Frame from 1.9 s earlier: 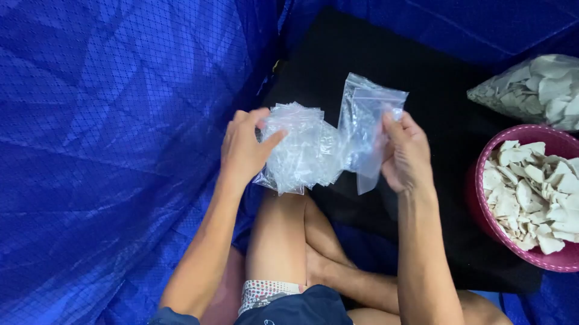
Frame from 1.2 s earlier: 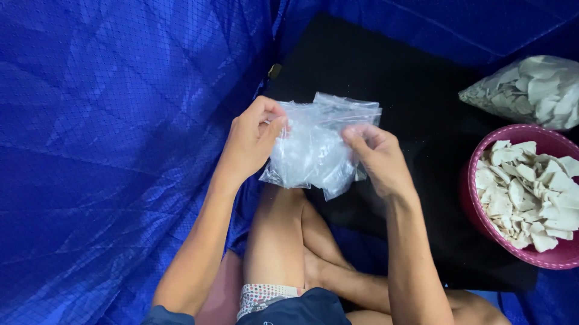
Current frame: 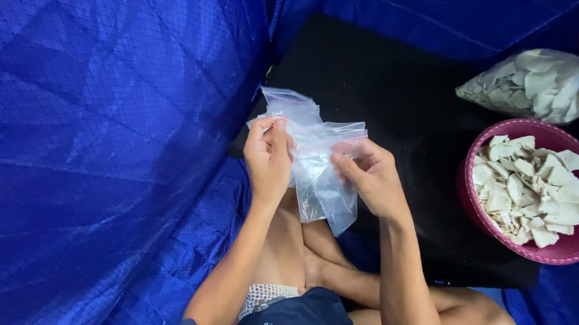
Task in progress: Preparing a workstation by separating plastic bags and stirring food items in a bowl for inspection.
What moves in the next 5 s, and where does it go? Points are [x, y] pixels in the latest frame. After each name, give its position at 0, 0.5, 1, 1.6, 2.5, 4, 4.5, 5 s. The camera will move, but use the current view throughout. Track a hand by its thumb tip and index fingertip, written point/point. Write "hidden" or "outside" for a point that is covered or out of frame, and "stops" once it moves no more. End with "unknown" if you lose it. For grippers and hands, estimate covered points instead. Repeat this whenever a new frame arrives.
bunch of clear zip bags: [329, 174] [329, 159] [305, 167] [338, 160] [310, 150] [331, 173] [353, 166] [334, 160]
left hand: [280, 123]/[287, 123] [287, 155]/[293, 135] [272, 133]/[286, 138] [244, 126]/[256, 123] [273, 121]/[291, 137] [282, 144]/[276, 144] [264, 115]/[241, 88] [303, 131]/[310, 119]
right hand: [332, 158]/[333, 153] [334, 133]/[332, 138] [314, 150]/[311, 146] [349, 134]/[348, 137] [323, 123]/[323, 126] [336, 147]/[331, 158] [363, 142]/[364, 153] [343, 139]/[344, 140]

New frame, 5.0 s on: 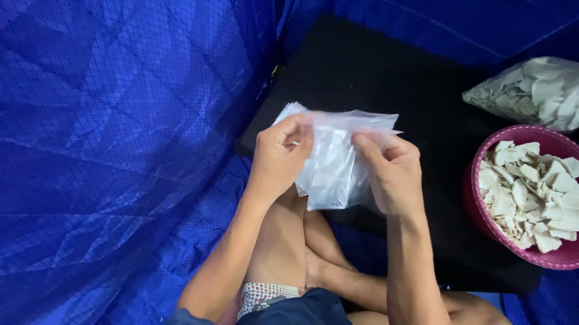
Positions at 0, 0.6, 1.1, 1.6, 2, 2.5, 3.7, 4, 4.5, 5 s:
bunch of clear zip bags: [344, 160] [370, 148] [318, 198] [367, 192] [337, 180] [332, 171] [338, 184] [337, 182] [346, 173] [344, 175]
left hand: [313, 130]/[320, 119] [292, 159]/[295, 146] [283, 127]/[290, 127] [269, 114]/[283, 109] [299, 132]/[320, 149] [297, 141]/[304, 161] [293, 143]/[291, 142] [284, 123]/[277, 115] [309, 122]/[316, 122] [331, 139]/[332, 131]
right hand: [353, 140]/[355, 140] [389, 136]/[387, 134] [331, 184]/[326, 182] [382, 177]/[379, 176] [347, 161]/[345, 154] [345, 150]/[343, 149] [351, 161]/[341, 163] [350, 157]/[341, 166] [367, 155]/[359, 162] [360, 148]/[360, 150]

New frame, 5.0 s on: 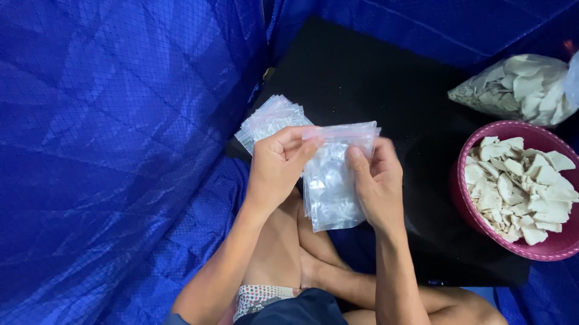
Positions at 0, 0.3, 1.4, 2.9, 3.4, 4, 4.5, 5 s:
bunch of clear zip bags: [336, 176] [343, 170] [317, 181] [414, 188] [352, 179] [345, 179] [362, 180] [335, 178]
left hand: [322, 140]/[322, 132] [331, 157]/[322, 144] [272, 123]/[260, 126] [285, 121]/[269, 91] [305, 141]/[281, 94] [309, 142]/[294, 104] [280, 123]/[262, 95] [316, 152]/[302, 123]
right hand: [351, 148]/[351, 151] [359, 149]/[354, 161] [320, 154]/[317, 151] [466, 171]/[447, 162] [358, 153]/[364, 158] [350, 149]/[353, 155] [390, 149]/[390, 150] [351, 150]/[369, 130]

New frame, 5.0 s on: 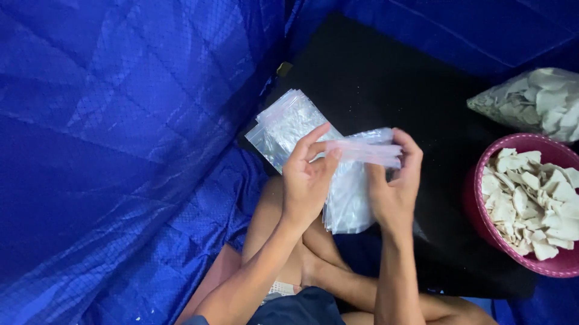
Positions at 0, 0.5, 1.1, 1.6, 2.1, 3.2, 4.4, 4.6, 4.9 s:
bunch of clear zip bags: [355, 181] [391, 177] [359, 184] [344, 176] [324, 187] [308, 126] [307, 127] [313, 123] [318, 135]
left hand: [337, 152]/[326, 122] [256, 149]/[246, 142] [287, 133]/[293, 123] [308, 140]/[322, 134] [301, 158]/[302, 152] [291, 116]/[285, 100] [289, 132]/[279, 109] [296, 129]/[287, 104] [304, 137]/[300, 112]
right hand: [373, 153]/[392, 135] [413, 154]/[407, 163] [366, 156]/[359, 158] [350, 151]/[343, 157] [328, 195]/[330, 182] [291, 159]/[309, 130] [307, 156]/[322, 132] [302, 156]/[318, 135] [307, 159]/[318, 135]

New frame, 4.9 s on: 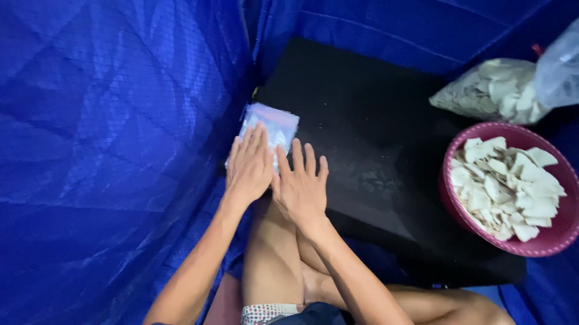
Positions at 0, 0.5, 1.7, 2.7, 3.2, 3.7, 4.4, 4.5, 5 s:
pink bowl of white chips: [509, 189] [509, 189] [416, 170] [403, 169] [405, 169] [410, 163] [396, 173] [398, 173] [410, 165]
left hand: [269, 151]/[262, 130] [358, 169]/[370, 159] [381, 180]/[382, 153] [371, 179]/[370, 156] [372, 178]/[369, 161] [370, 181]/[370, 160] [359, 166]/[351, 170] [362, 148]/[346, 138] [361, 170]/[362, 157]
right hand: [274, 172]/[280, 147] [570, 257]/outside [475, 214]/[473, 194] [466, 209]/[465, 190] [466, 207]/[454, 200] [475, 203]/[465, 195] [485, 199]/[477, 189] [472, 207]/[456, 199] [485, 195]/[487, 171]

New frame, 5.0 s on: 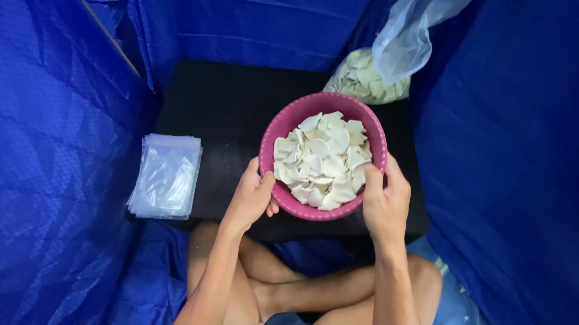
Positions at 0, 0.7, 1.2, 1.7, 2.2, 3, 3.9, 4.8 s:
pink bowl of white chips: [323, 156] [319, 153] [318, 154] [311, 169] [308, 161] [306, 166] [281, 159] [179, 245]
left hand: [271, 174]/[272, 161] [271, 179]/[272, 170] [267, 176]/[265, 159] [269, 183]/[263, 158] [258, 177]/[246, 153] [302, 262]/[306, 263] [232, 193]/[232, 184] [134, 302]/[145, 288]
right hand: [369, 168]/[368, 147] [365, 162]/[367, 141] [367, 167]/[368, 149] [356, 179]/[357, 161] [356, 179]/[365, 151] [322, 257]/[325, 253] [329, 171]/[326, 153] [199, 238]/[202, 206]

